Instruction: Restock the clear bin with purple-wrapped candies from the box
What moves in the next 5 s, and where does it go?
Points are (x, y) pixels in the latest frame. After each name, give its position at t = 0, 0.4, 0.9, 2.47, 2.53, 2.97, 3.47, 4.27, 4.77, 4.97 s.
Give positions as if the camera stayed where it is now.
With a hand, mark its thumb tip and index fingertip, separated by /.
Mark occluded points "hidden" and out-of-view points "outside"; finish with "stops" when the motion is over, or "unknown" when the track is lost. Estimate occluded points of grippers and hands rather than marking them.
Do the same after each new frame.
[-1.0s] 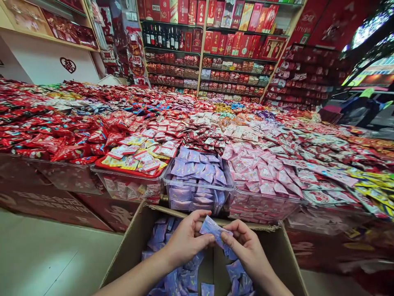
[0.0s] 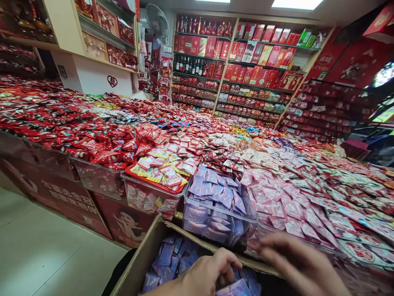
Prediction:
purple-wrapped candy packet: (234, 289) (227, 289) hidden outside outside hidden hidden (230, 291) (235, 266) (234, 269)
left hand: outside/(241, 272) outside/(237, 278) (226, 291)/(235, 283) outside/(234, 294) outside/(234, 294) outside/(233, 293) outside/(233, 295) outside/(239, 287) (233, 265)/(230, 244) (233, 267)/(230, 244)
right hand: (259, 255)/(253, 248) (206, 206)/(205, 209) (195, 214)/(202, 217) (200, 221)/(205, 216) (202, 223)/(205, 216) (205, 226)/(202, 215) (208, 222)/(206, 217) (207, 205)/(205, 203) (241, 262)/(238, 259) (239, 259)/(240, 267)

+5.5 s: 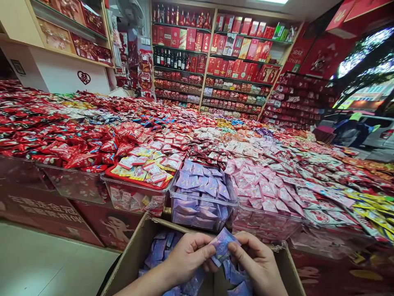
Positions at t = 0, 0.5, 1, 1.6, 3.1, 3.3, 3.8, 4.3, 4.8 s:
purple-wrapped candy packet: (223, 246) (223, 252) (224, 273) (221, 271) hidden hidden (221, 270) (221, 271) (220, 274)
left hand: (218, 250)/(224, 254) (217, 246)/(212, 253) (218, 272)/(218, 272) (216, 270)/(215, 268) (211, 275)/(212, 269) (215, 275)/(213, 269) (214, 276)/(214, 270) stops
right hand: (231, 245)/(230, 251) (228, 248)/(226, 239) (214, 201)/(210, 201) (173, 192)/(183, 214) (170, 197)/(183, 209) (171, 194)/(185, 208) (174, 193)/(180, 207) (176, 189)/(181, 201) (188, 213)/(186, 207)

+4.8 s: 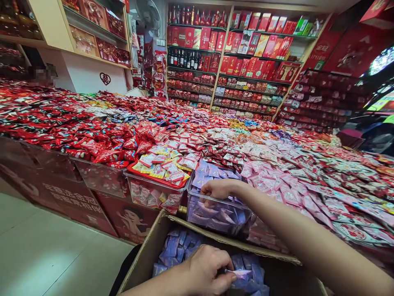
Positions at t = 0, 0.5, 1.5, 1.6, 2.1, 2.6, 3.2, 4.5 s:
purple-wrapped candy packet: (239, 277) (239, 278) (223, 178) (220, 171) (216, 170) (210, 168) hidden hidden
left hand: (233, 279)/(232, 275) (232, 282)/(232, 277) (215, 180)/(215, 180) (213, 171)/(213, 171) (206, 169)/(214, 166) (205, 166)/(212, 168) (215, 170)/(215, 158) (202, 191)/(209, 196)
right hand: (205, 212)/(202, 206) (204, 212)/(200, 207) (210, 199)/(205, 203) (210, 199)/(206, 204) (207, 197)/(209, 202) (205, 196)/(216, 199) stops

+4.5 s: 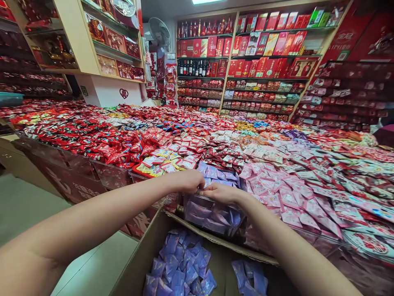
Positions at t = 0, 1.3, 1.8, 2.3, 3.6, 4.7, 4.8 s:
right hand: (199, 196)/(208, 202) (200, 195)/(210, 199) (205, 188)/(208, 194) (203, 188)/(206, 193) (209, 204)/(209, 207) (199, 211)/(201, 208) (199, 211)/(202, 208)

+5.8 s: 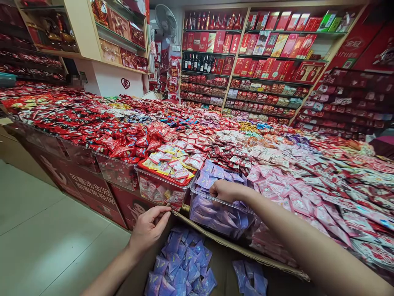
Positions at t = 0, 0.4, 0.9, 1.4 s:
right hand: (218, 205)/(217, 204) (215, 209)/(213, 204) (207, 203)/(202, 203) (226, 207)/(222, 205)

